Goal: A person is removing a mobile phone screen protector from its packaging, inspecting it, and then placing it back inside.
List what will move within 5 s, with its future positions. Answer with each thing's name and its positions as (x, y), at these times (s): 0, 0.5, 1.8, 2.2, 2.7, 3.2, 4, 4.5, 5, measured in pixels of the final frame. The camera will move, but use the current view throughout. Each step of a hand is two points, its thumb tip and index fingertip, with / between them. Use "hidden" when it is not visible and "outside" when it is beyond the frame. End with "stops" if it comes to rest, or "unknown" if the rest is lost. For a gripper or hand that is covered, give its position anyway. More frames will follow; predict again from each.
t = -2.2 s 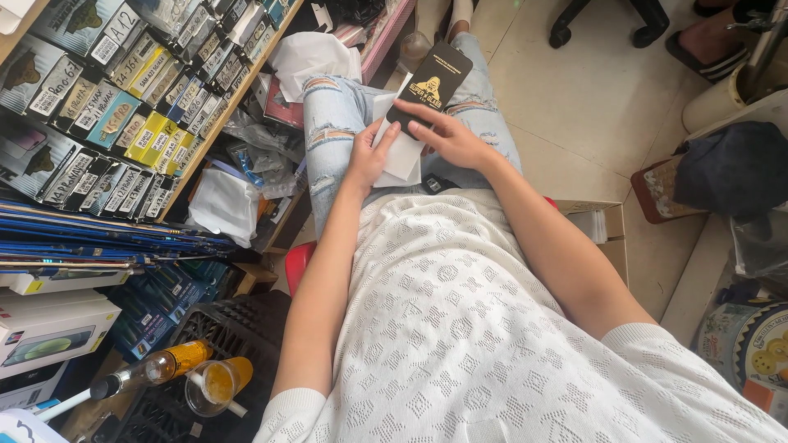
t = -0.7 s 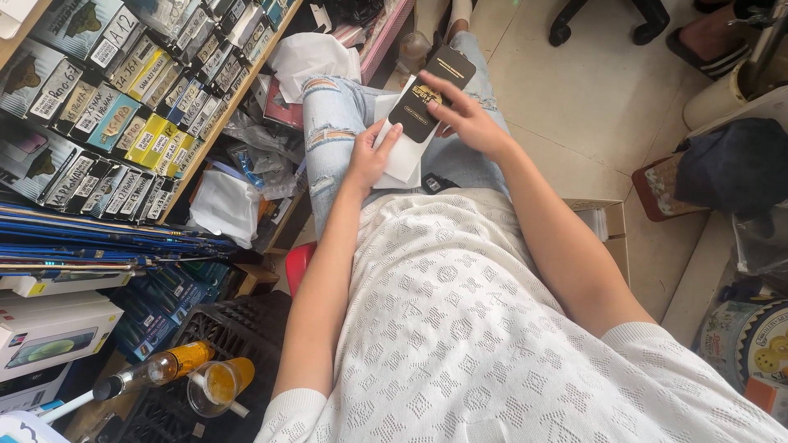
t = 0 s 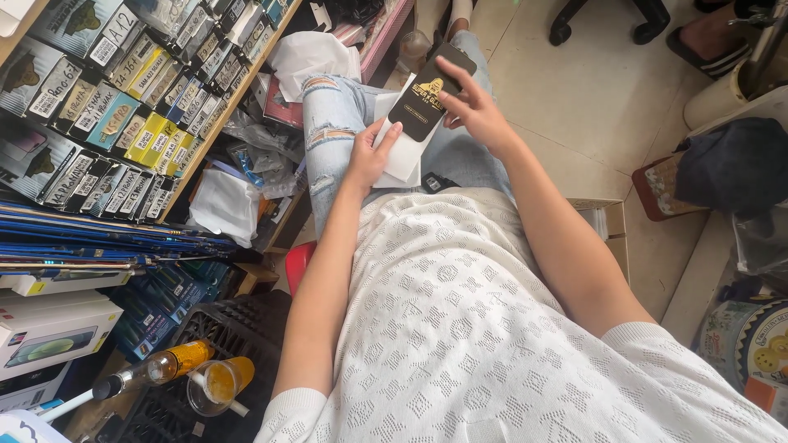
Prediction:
black screen protector with gold logo: (431, 92) (428, 90) (418, 82) (422, 84) (409, 79) (421, 85) (422, 85) (433, 95) (430, 91)
left hand: (400, 125)/(407, 125) (406, 122)/(408, 128) (390, 120)/(394, 125) (393, 122)/(400, 121) (389, 113)/(394, 127) (391, 122)/(399, 124) stops
right hand: (440, 95)/(437, 60) (434, 100)/(428, 71) (421, 130)/(404, 107) (442, 95)/(434, 71) (419, 131)/(407, 109) (445, 90)/(441, 63) (416, 138)/(399, 102) (453, 81)/(462, 42) (408, 147)/(388, 117)

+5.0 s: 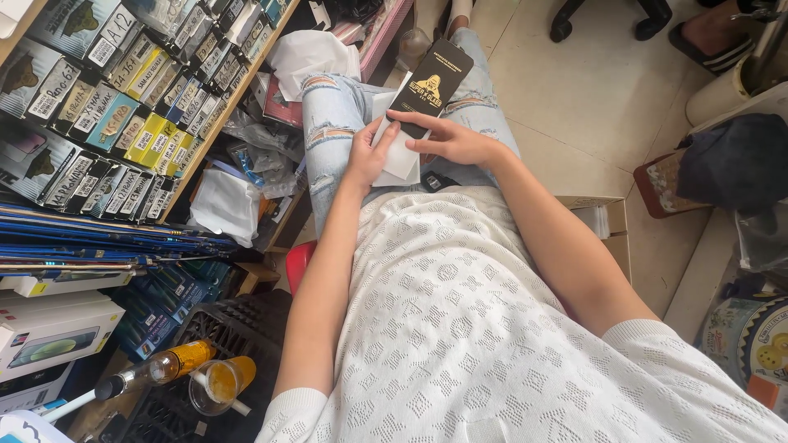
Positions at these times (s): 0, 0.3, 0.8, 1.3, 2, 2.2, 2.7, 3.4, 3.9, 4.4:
black screen protector with gold logo: (430, 89) (430, 91) (433, 87) (444, 79) (448, 68) (432, 83) (429, 92) (402, 136) (404, 138) (575, 104)
translucent white sleeve: (400, 150) (402, 150) (405, 147) (404, 143) (408, 147) (407, 147) (406, 148) (402, 143) (406, 140) (574, 105)
stack of white sleeved screen protectors: (387, 146) (388, 148) (388, 145) (382, 129) (384, 125) (384, 125) (383, 126) (378, 124) (383, 121) (395, 140)
left hand: (396, 124)/(404, 118) (401, 125)/(408, 124) (401, 124)/(411, 118) (389, 118)/(393, 139) (399, 123)/(407, 135) (400, 124)/(411, 124) (399, 123)/(404, 134) (392, 118)/(395, 134) (388, 115)/(402, 129) (385, 121)/(405, 125)
right hand: (408, 145)/(388, 115) (447, 81)/(453, 46) (437, 94)/(433, 89) (450, 82)/(446, 82) (454, 76)/(448, 73) (439, 91)/(431, 84) (446, 88)/(459, 50) (428, 106)/(416, 92) (427, 110)/(419, 95) (618, 82)/(606, 80)

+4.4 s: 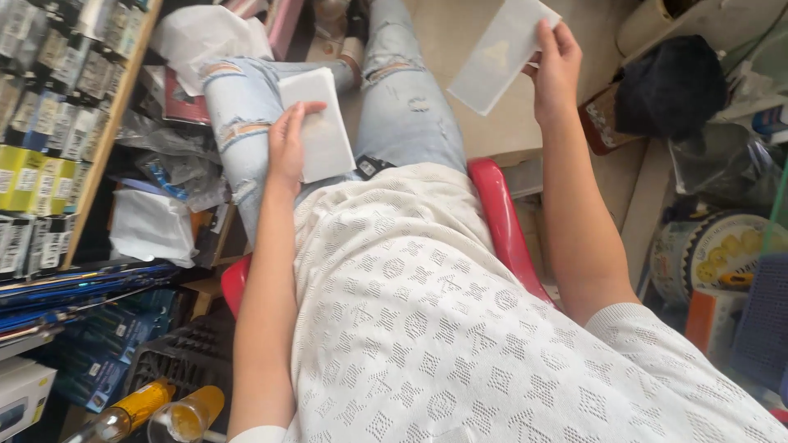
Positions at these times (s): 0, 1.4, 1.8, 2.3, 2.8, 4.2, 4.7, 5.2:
stack of white sleeved screen protectors: (318, 126) (320, 123) (321, 123) (302, 125) (305, 120) (318, 118) (307, 118) (306, 118)
black screen protector with gold logo: hidden hidden hidden (331, 121) (335, 123) (354, 85) (352, 63) (354, 50)
translucent white sleeve: hidden hidden hidden (331, 121) (335, 123) (351, 119) (344, 115) (339, 117)
left hand: (300, 106)/(324, 107) (308, 109)/(324, 98) (319, 113)/(318, 97) (308, 109)/(299, 84) (332, 121)/(328, 121) (342, 128)/(344, 122) (329, 121)/(330, 133) (325, 118)/(320, 136)
right hand: (542, 23)/(530, 22) (544, 144)/(551, 137) (400, 42)/(397, 37) (345, 66)/(344, 58) (345, 61)/(360, 79) (366, 35)/(373, 54) (357, 48)/(363, 60) (355, 46)/(362, 56)

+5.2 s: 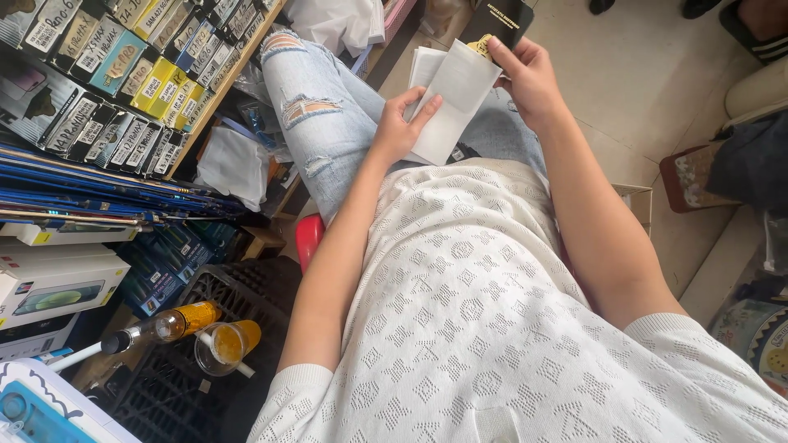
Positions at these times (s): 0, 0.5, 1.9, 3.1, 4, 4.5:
stack of white sleeved screen protectors: (422, 96) (403, 96) (406, 105) (413, 111) stops
black screen protector with gold logo: (485, 44) (536, 24) (433, 36) (457, 51) (464, 58) (463, 56)
translucent white sleeve: (453, 102) (435, 91) (416, 110) (429, 117) (433, 125) (432, 123)
left hand: (441, 99)/(429, 116) (419, 86)/(422, 97) (405, 82)/(403, 98) (422, 90)/(428, 94) (427, 94)/(430, 108) (425, 94)/(432, 102)
right hand: (488, 41)/(489, 52) (554, 19)/(549, 42) (431, 110)/(408, 93) (454, 79)/(439, 52) (452, 87)/(441, 49) (444, 99)/(435, 50)

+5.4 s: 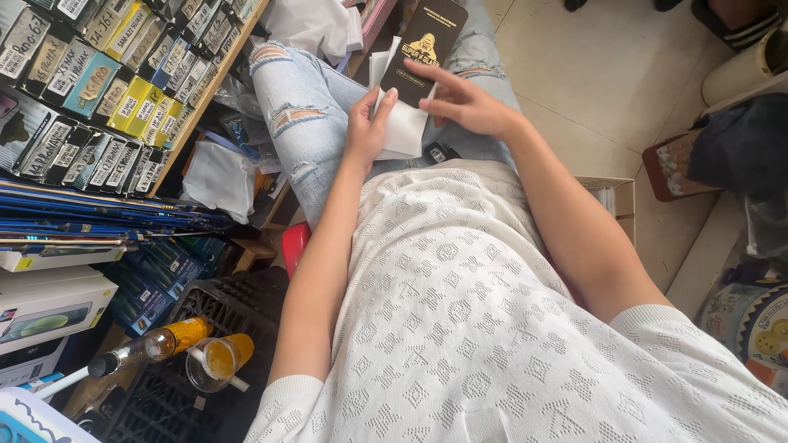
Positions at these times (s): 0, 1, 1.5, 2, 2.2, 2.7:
right hand: (421, 106)/(405, 64) (419, 122)/(395, 97) (451, 57)/(454, 13) (422, 120)/(398, 95) (424, 110)/(402, 103) (447, 62)/(467, 6)

